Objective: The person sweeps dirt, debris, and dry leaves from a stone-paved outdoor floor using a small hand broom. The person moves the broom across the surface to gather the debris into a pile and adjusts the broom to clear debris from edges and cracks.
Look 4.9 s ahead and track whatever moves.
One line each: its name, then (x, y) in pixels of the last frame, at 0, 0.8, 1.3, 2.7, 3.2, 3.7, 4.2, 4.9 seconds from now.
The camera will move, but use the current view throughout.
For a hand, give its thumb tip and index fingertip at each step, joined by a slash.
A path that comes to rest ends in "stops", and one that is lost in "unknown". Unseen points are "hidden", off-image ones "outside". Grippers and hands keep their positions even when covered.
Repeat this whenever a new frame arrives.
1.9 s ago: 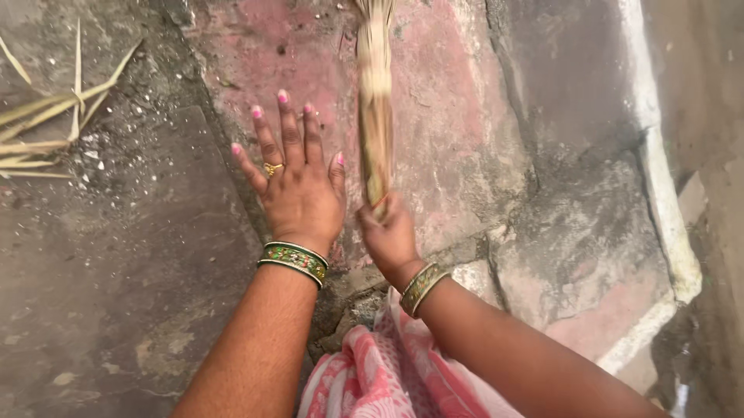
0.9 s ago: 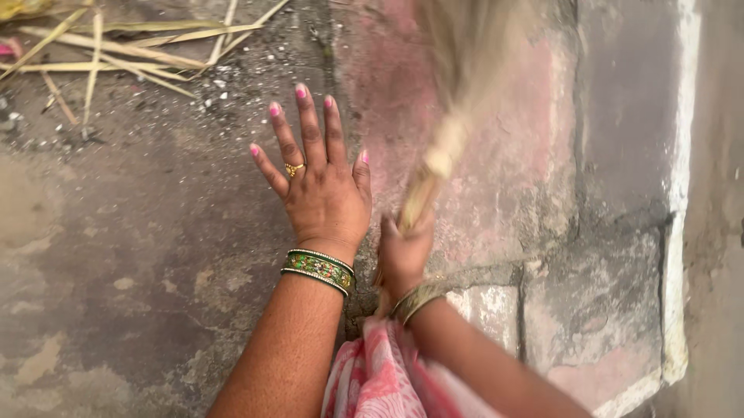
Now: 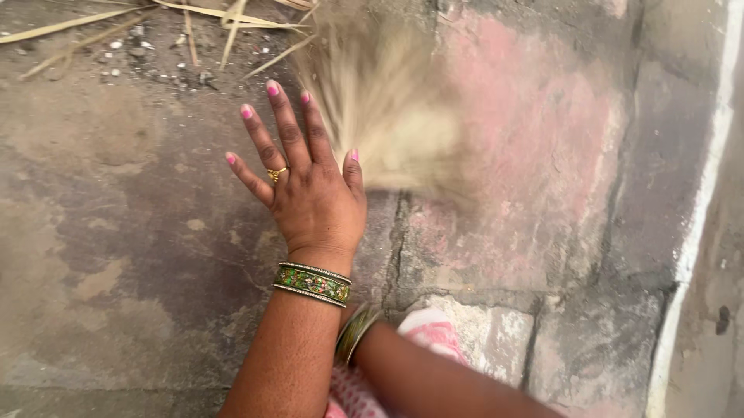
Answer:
straw hand broom: (366, 145) (310, 52) (324, 81) hidden hidden outside (105, 61) (280, 128)
left hand: (353, 154)/(302, 92) (324, 137)/(257, 73) (334, 125)/(265, 56) unknown
right hand: (338, 183)/(337, 170) (303, 141)/(291, 124) (315, 180)/(289, 167) unknown

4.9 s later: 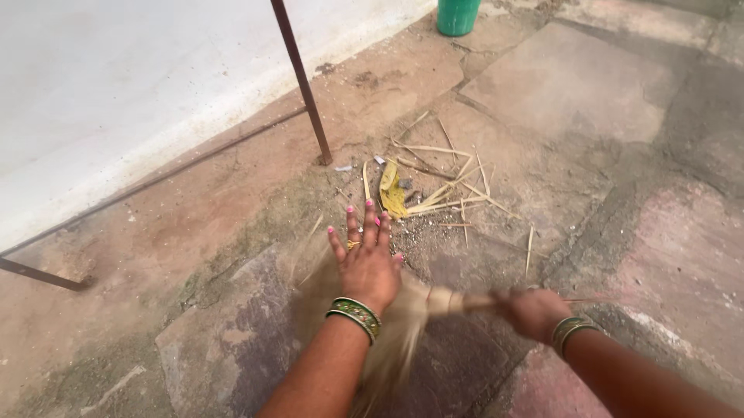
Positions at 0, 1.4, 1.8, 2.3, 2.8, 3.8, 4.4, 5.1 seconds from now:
straw hand broom: (421, 302) (341, 237) (361, 215) (321, 233) (317, 208) (347, 219) (365, 232) (406, 246)
pile of dry leaves and straw debris: (416, 195) (419, 179) (405, 191) (412, 174) stops
left hand: (397, 252)/(380, 209) (416, 272)/(406, 225) (354, 236)/(345, 188) (381, 215)/(355, 177) (365, 240)/(351, 195) (358, 245)/(353, 200) (361, 247)/(358, 201) (376, 251)/(382, 205)
right hand: (488, 308)/(484, 296) (436, 291)/(433, 269) (417, 273)/(417, 256) (400, 274)/(391, 253) (379, 267)/(379, 244) (389, 277)/(389, 255) (435, 281)/(421, 261) (494, 280)/(463, 261)

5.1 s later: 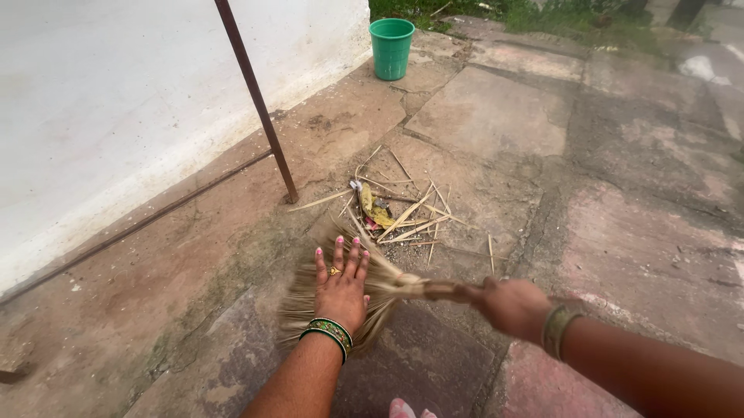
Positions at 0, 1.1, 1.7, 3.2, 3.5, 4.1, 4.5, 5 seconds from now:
straw hand broom: (393, 284) (445, 255) (487, 198) (528, 171) (487, 199) (482, 214) (424, 240) (274, 224)
pile of dry leaves and straw debris: (391, 215) (407, 199) (412, 191) (378, 214) stops
left hand: (365, 295)/(364, 250) (372, 292)/(373, 247) (448, 268)/(452, 225) (464, 192)/(489, 163) (427, 219)/(443, 184) (386, 263)/(400, 225) (341, 342)/(331, 276) (211, 354)/(192, 298)
right hand: (478, 303)/(447, 290) (522, 276)/(503, 266) (566, 236)/(549, 215) (597, 238)/(598, 215) (562, 260)/(561, 234) (569, 274)/(566, 251) (483, 348)/(497, 321) (309, 291)/(335, 268)

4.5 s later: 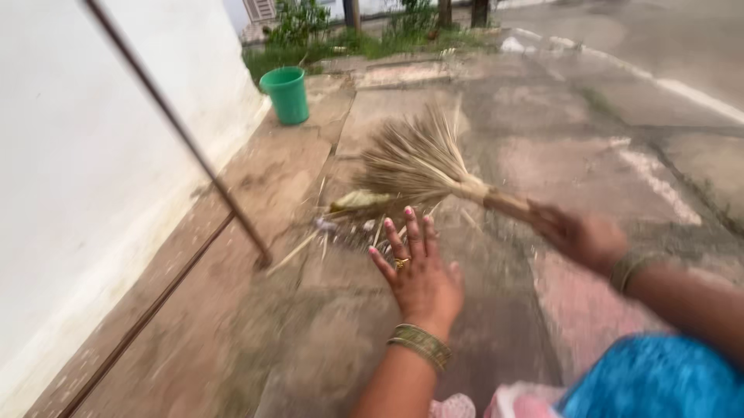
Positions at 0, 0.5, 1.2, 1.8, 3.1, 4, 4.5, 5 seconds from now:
straw hand broom: (458, 183) (362, 186) (291, 264) (357, 232) (383, 244) (329, 192) (273, 260) (89, 337)
pile of dry leaves and straw debris: (363, 216) (363, 216) (363, 216) (363, 216) (408, 222) (367, 239) stops
left hand: (443, 275)/(414, 222) (322, 353)/(277, 309) outside/(188, 387) (306, 382)/(250, 335) (360, 305)/(337, 265) (251, 302)/(193, 297) (299, 264)/(286, 261) (142, 312)/(116, 320)
right hand: (542, 233)/(539, 213) (422, 220)/(430, 200) (350, 279)/(361, 257) (424, 259)/(430, 240) (444, 285)/(445, 270) (372, 267)/(375, 246) (330, 366)/(329, 337) (248, 372)/(237, 364)

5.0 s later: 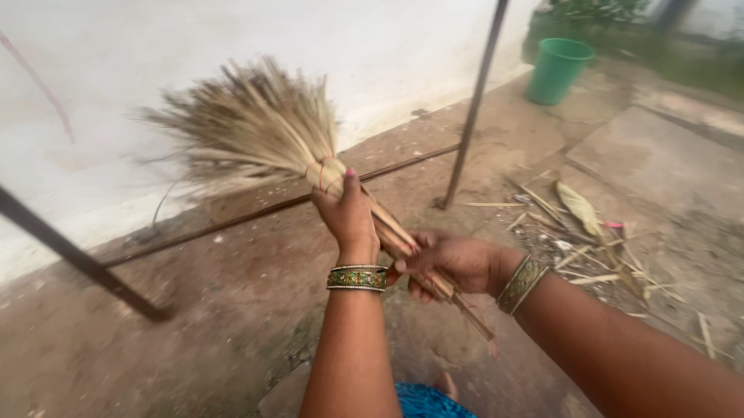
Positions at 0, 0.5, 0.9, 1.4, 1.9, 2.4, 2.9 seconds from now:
straw hand broom: (319, 170) (278, 175) (314, 188) (323, 178) (320, 165) (321, 169) (334, 165)
left hand: (352, 172)/(333, 169) (315, 172)/(294, 169) (351, 184)/(316, 180) (363, 180)/(322, 176) (356, 172)/(326, 164) (358, 174)/(321, 176) (372, 173)/(332, 171)
right hand: (401, 268)/(395, 256) (366, 228)/(348, 232) (417, 214)/(417, 202) (691, 129)/(694, 116) (409, 235)/(396, 231) (409, 241)/(400, 239) (417, 243)/(405, 243)

